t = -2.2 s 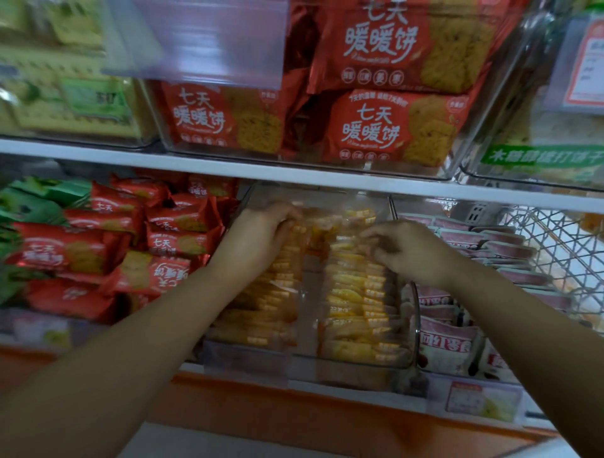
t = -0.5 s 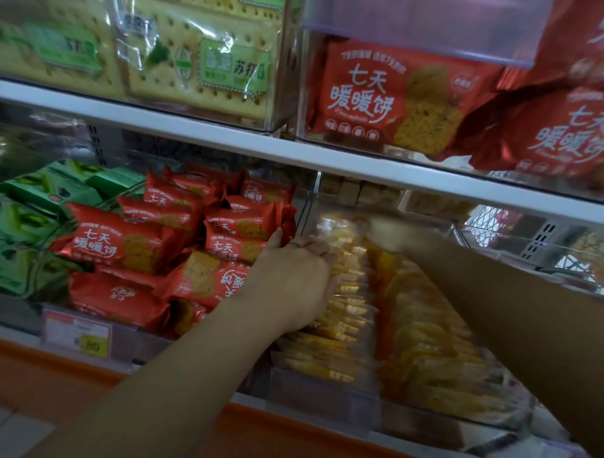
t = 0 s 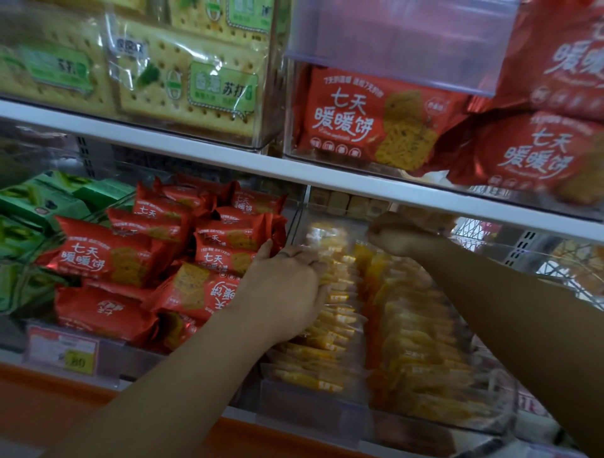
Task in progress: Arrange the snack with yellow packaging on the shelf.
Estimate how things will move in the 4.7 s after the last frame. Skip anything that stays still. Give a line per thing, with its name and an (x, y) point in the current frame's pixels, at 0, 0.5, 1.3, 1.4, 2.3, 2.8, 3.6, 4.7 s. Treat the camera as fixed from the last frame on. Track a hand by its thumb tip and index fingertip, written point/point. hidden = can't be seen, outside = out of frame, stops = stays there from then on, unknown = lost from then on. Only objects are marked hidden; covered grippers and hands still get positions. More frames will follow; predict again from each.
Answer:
yellow snack packet with orange band: (366, 253) (371, 233) (391, 282) (396, 293) (333, 292) (332, 317) (308, 341) hidden
left hand: (331, 278)/(331, 253) (333, 278)/(332, 253) (308, 307)/(318, 307) (302, 317)/(315, 313) (271, 310)/(308, 288) (276, 310)/(308, 299) (305, 314)/(310, 314) (439, 329)/(425, 268)
right hand: (370, 229)/(373, 236) (404, 200)/(377, 207) (448, 300)/(435, 302) (465, 309)/(454, 317) (389, 270)/(376, 283) (372, 298)/(360, 313) (338, 343)/(317, 323) (480, 334)/(461, 307)

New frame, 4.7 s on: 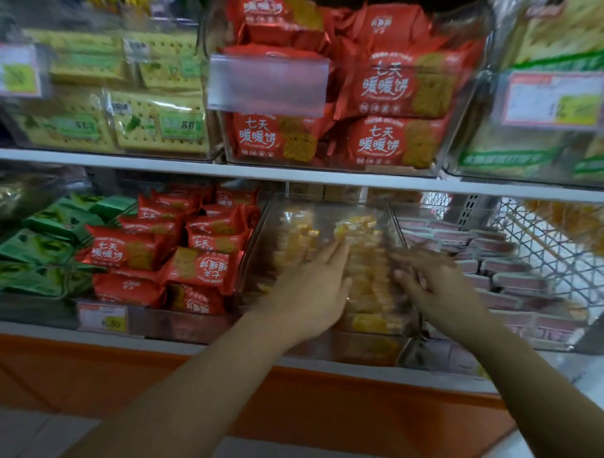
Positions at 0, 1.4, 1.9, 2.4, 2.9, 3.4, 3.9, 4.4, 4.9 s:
left hand: (357, 266)/(351, 227) (375, 254)/(356, 245) (380, 225)/(372, 232) (383, 233)/(369, 234) (389, 226)/(352, 210) (394, 234)/(369, 219) (357, 226)/(355, 199) (287, 288)/(284, 264) (291, 309)/(288, 263)
right hand: (397, 270)/(387, 254) (413, 264)/(401, 246) (411, 243)/(402, 232) (408, 244)/(395, 234) (408, 244)/(399, 234) (410, 245)/(396, 234) (405, 248)/(397, 227) (334, 285)/(341, 283) (297, 274)/(302, 279)

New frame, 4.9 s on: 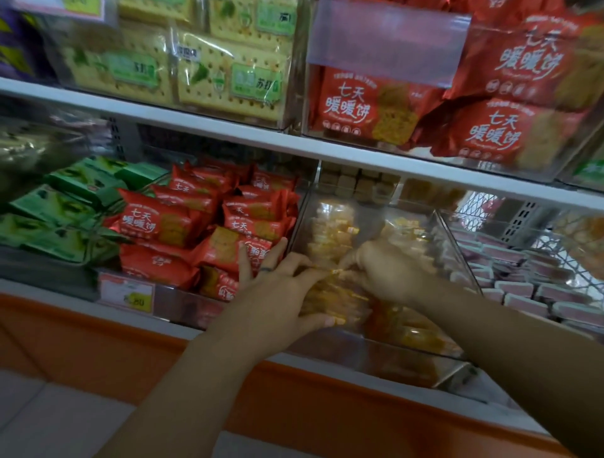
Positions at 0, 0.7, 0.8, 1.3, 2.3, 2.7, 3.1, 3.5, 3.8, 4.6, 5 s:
left hand: (338, 314)/(335, 261) (340, 313)/(331, 247) (342, 313)/(329, 239) (343, 317)/(326, 245) (345, 314)/(331, 237) (351, 327)/(336, 245) (355, 328)/(337, 245) (355, 324)/(334, 242) (358, 307)/(326, 278) (337, 312)/(341, 259) (334, 311)/(340, 262)
right hand: (338, 274)/(342, 280) (349, 275)/(355, 281) (343, 272)/(349, 279) (360, 284)/(349, 260) (343, 280)/(346, 299) (368, 264)/(361, 254) (362, 273)/(357, 250) (350, 264)/(354, 263) (337, 260)/(338, 262) (364, 332)/(366, 272) (359, 315)/(357, 306)

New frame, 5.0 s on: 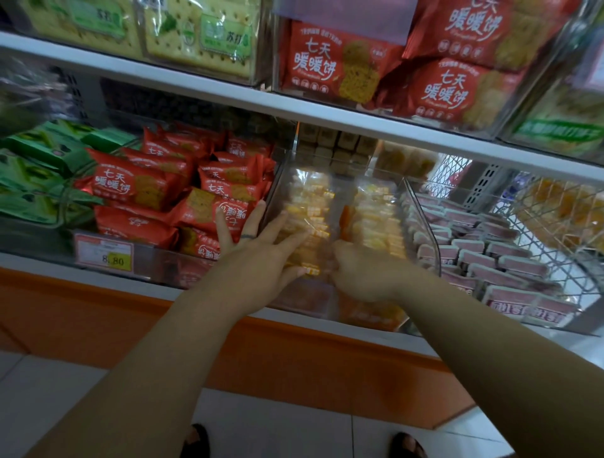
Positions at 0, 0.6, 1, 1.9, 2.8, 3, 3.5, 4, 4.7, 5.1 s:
left hand: (307, 263)/(313, 220) (304, 263)/(311, 221) (308, 260)/(311, 218) (321, 253)/(306, 222) (327, 268)/(306, 222) (324, 269)/(300, 222) (308, 269)/(289, 223) (311, 264)/(291, 218) stops
right hand: (330, 267)/(328, 261) (317, 266)/(301, 255) (336, 248)/(321, 236) (321, 224)/(323, 215) (310, 192)/(301, 204) (296, 197)/(295, 208) (273, 220)/(321, 194) (278, 199)/(319, 198) (288, 195)/(298, 199) (284, 199)/(305, 194)

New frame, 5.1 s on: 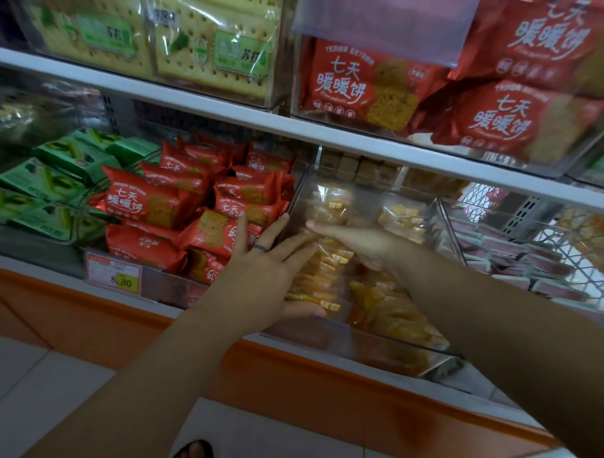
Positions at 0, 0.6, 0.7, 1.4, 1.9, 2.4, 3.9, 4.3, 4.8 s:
left hand: (325, 303)/(310, 244) (329, 300)/(311, 244) (330, 299)/(310, 244) (338, 304)/(314, 246) (362, 261)/(363, 260) (388, 266)/(385, 271) (388, 280)/(392, 275) (385, 298)/(397, 276) (311, 248)/(319, 242)
right hand: (302, 224)/(326, 214) (311, 229)/(334, 222) (305, 244)/(331, 231) (363, 252)/(357, 219) (431, 307)/(418, 288) (443, 309)/(418, 300) (445, 337)/(442, 324) (443, 333)/(442, 325) (378, 235)/(366, 229)

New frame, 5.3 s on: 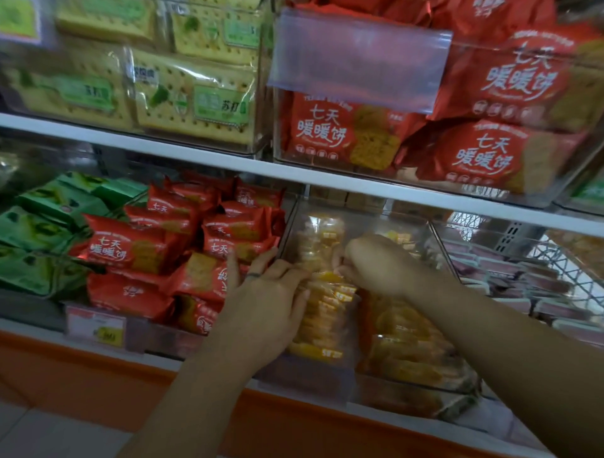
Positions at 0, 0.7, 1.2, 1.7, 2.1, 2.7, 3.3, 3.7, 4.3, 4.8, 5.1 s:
yellow snack packet with orange band: hidden hidden hidden hidden (332, 295) (428, 270) (449, 283) (443, 286) (442, 285) (490, 265) (532, 306)
left hand: (308, 289)/(312, 273) (307, 291)/(311, 287) (312, 285)/(319, 259) (312, 286)/(321, 258) (308, 294)/(310, 294) (323, 291)/(331, 276) (356, 301)/(364, 312) (362, 306)/(357, 308) (379, 339)/(354, 311) (438, 361)/(422, 287) (399, 347)/(394, 317)
right hand: (336, 267)/(334, 272) (346, 277)/(341, 273) (340, 282)/(338, 287) (317, 276)/(311, 280) (344, 289)/(340, 287) (470, 273)/(469, 278) (476, 298)/(487, 300) (467, 301)/(475, 306) (471, 300)/(477, 304) (511, 289)/(522, 280) (603, 307)/(591, 294)

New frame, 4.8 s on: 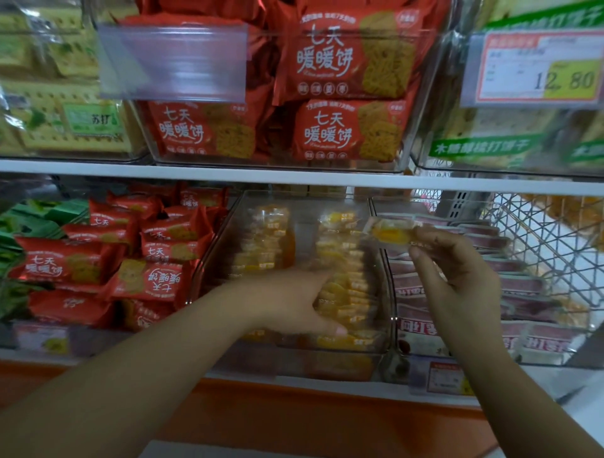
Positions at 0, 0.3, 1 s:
yellow snack packet with orange band: (391, 231) (399, 263) (356, 318)
left hand: (349, 326)/(345, 260) (317, 319)/(320, 292) (327, 283)/(331, 283)
right hand: (413, 250)/(415, 241) (454, 255)/(443, 244) (411, 306)/(405, 297)

